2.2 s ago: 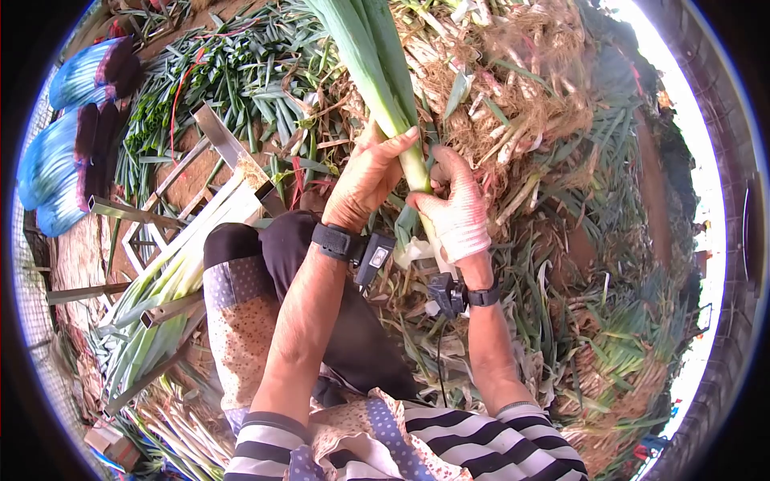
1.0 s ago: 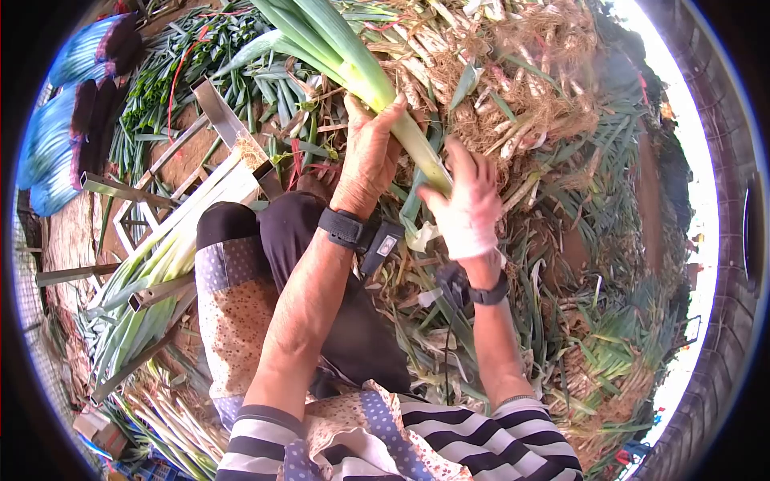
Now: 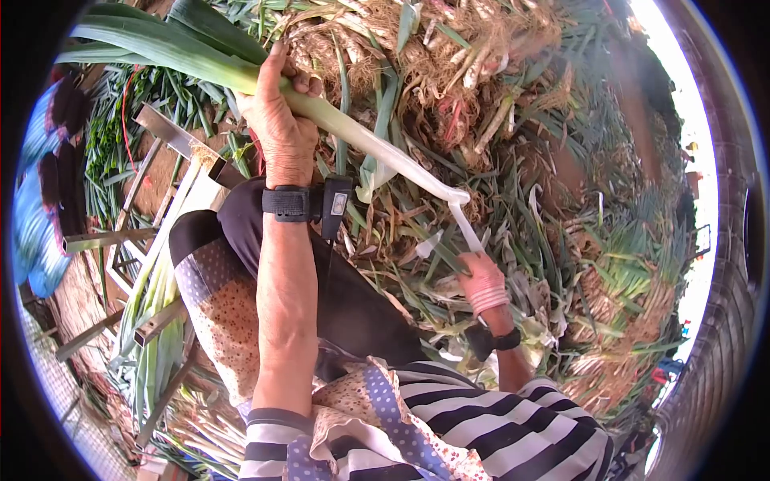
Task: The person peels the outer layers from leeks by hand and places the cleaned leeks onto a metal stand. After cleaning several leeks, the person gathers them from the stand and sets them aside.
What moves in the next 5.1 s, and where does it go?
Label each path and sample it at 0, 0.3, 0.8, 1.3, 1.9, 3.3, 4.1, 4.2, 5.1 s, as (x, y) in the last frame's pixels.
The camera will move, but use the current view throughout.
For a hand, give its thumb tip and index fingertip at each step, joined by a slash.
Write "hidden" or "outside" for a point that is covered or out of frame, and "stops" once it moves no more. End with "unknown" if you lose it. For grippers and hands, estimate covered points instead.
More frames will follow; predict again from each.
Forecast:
thick leek with broad green leaves: (289, 96) (302, 97) (313, 85) (300, 101) (300, 112) (295, 135) (281, 110) (280, 110) (342, 150)
left hand: (284, 48)/(274, 63) (294, 52)/(300, 67) (260, 57)/(323, 53) (222, 79)/(308, 61) (213, 74)/(305, 71) (208, 67)/(276, 67) (202, 68)/(252, 64) (202, 68)/(248, 56) (248, 104)/(307, 105)
right hand: (461, 275)/(460, 257) (482, 283)/(482, 271) (453, 190)/(478, 162) (393, 121)/(408, 103) (412, 156)/(409, 143) (462, 271)/(460, 275) (437, 257)/(443, 253) (442, 273)/(460, 273) (469, 266)/(499, 225)

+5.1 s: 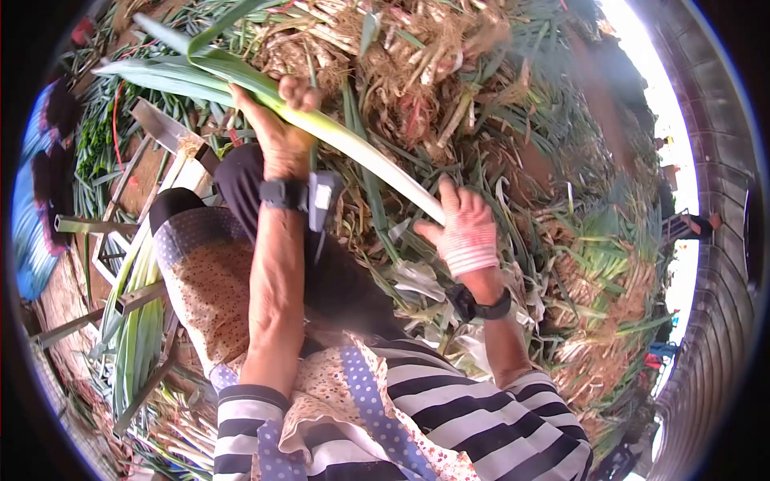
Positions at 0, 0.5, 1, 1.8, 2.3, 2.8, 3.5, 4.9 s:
thick leek with broad green leaves: (301, 118) (231, 168) hidden outside hidden hidden hidden hidden
thin leek with narrow green leaves: hidden hidden hidden hidden hidden hidden outside (340, 26)
left hand: (229, 86)/(274, 84) (146, 125)/(230, 105) unknown
right hand: (423, 226)/(445, 182) (447, 248)/(454, 233) (446, 253)/(450, 241) (415, 223)/(420, 213) (405, 258)/(419, 253) (366, 143)/(376, 134) outside (445, 135)/(430, 144)

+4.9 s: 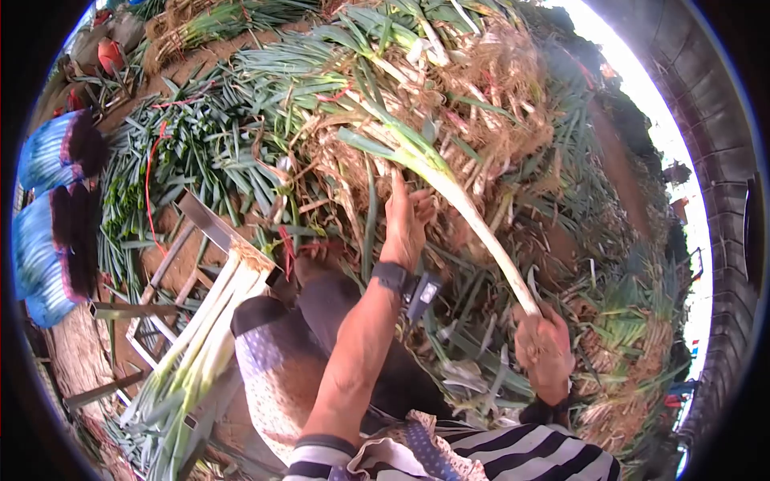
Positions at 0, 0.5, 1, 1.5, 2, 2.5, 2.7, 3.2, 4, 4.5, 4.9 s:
thin leek with narrow green leaves: (445, 183) (441, 208) (446, 161) (405, 206) (387, 198) (380, 212) (364, 204) (368, 205) (374, 228) (385, 236) (354, 225)
left hand: (393, 173)/(417, 185) (417, 173)/(444, 174) (448, 221)/(458, 233) (380, 164)/(413, 160) (368, 158)/(401, 154) (335, 158)/(377, 161) (307, 156)/(352, 154) (299, 179)/(337, 176) (322, 171)/(343, 183) (340, 179)/(360, 192) (295, 166)/(320, 179)
right hand: (543, 319)/(525, 317) (471, 337)/(471, 331) (471, 288)/(466, 277) (448, 345)/(448, 325) (476, 227)/(466, 224) (464, 350)/(471, 340) (490, 387)/(498, 383) (407, 259)/(423, 228) (484, 339)/(485, 332) (508, 356)/(512, 358) (534, 392)/(533, 390)

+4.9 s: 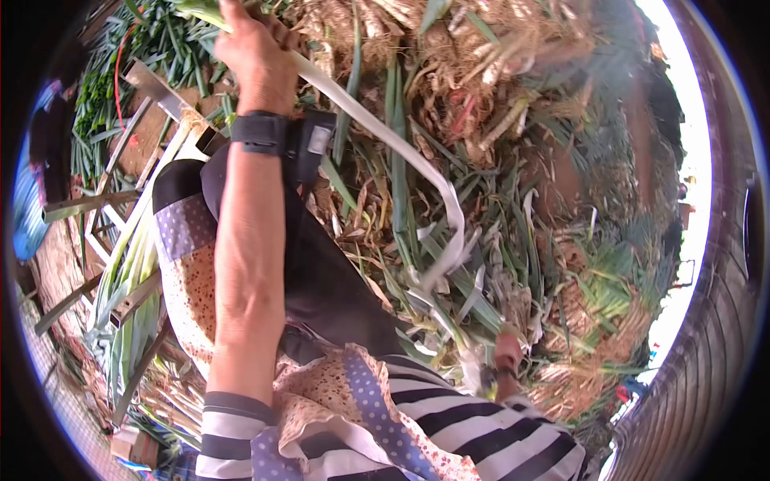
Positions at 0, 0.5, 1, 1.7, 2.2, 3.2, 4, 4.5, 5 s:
thin leek with narrow green leaves: (301, 67) (316, 63) (323, 44) (338, 37) (244, 36) outside hidden hidden hidden
left hand: outside/(260, 9) (230, 3)/(271, 12) outside/(318, 11) (356, 6)/(356, 36) (230, 25)/(265, 45) unknown
right hand: (503, 332)/(502, 329) (464, 209)/(494, 185) (428, 224)/(424, 224) (421, 180)/(445, 162) (415, 240)/(425, 236) (368, 81)/(368, 70) (375, 133)/(382, 120) (430, 16)/(441, 12) outside

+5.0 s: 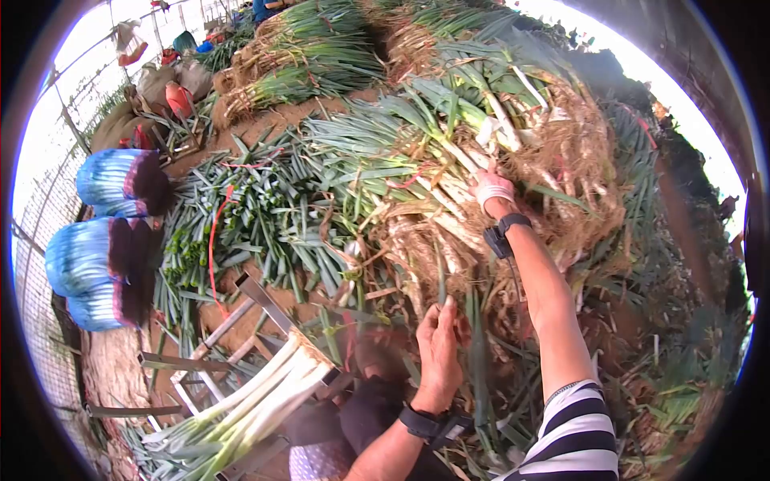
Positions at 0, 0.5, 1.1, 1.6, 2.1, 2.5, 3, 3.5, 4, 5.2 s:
leafy leek with curved white stalk: (455, 150) (445, 224) (501, 416) outside outside (543, 472) outside (453, 376) (447, 360) (452, 372)
left hand: (449, 299)/(456, 318) (395, 312)/(405, 329) (478, 304)/(497, 313) (550, 367)/(554, 385) (464, 321)/(488, 327) (491, 334)/(498, 320) (461, 320)/(485, 316) (402, 302)/(425, 291) (389, 304)/(409, 295) (421, 305)/(421, 305)
right hand: (469, 190)/(482, 173) (465, 265)/(484, 259) (582, 456)/(609, 437) (585, 426)/(609, 407) (595, 469)/(620, 453) (544, 439)/(570, 412) (594, 389)/(581, 391) (558, 476)/(561, 474) (530, 449)/(568, 410) (568, 461)/(573, 460)

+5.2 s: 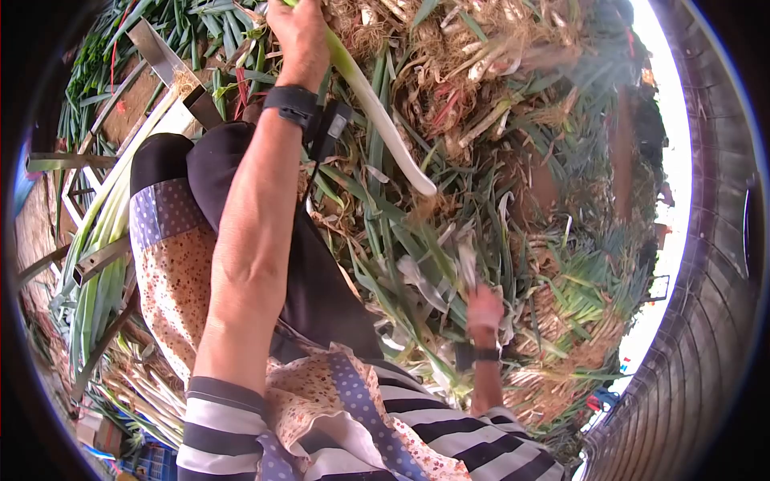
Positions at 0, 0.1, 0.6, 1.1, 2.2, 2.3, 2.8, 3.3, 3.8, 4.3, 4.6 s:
leafy leek with curved white stalk: (331, 46) (322, 37) (358, 16) (346, 14) (392, 43) (373, 42) (384, 40) (352, 59) (380, 91) (334, 61) (327, 51)
left hand: outside outside outside outside outside/(421, 6) outside/(398, 6) (395, 5)/(407, 23) outside/(350, 20) (375, 10)/(412, 44) outside outside
right hand: (469, 292)/(475, 294) (476, 325)/(483, 324) (424, 173)/(463, 151) (382, 174)/(401, 164) (434, 224)/(424, 214) (418, 218)/(413, 195) (385, 107)/(415, 54) (422, 283)/(425, 246) (409, 296)/(410, 289) (461, 246)/(478, 235) (402, 105)/(434, 82)

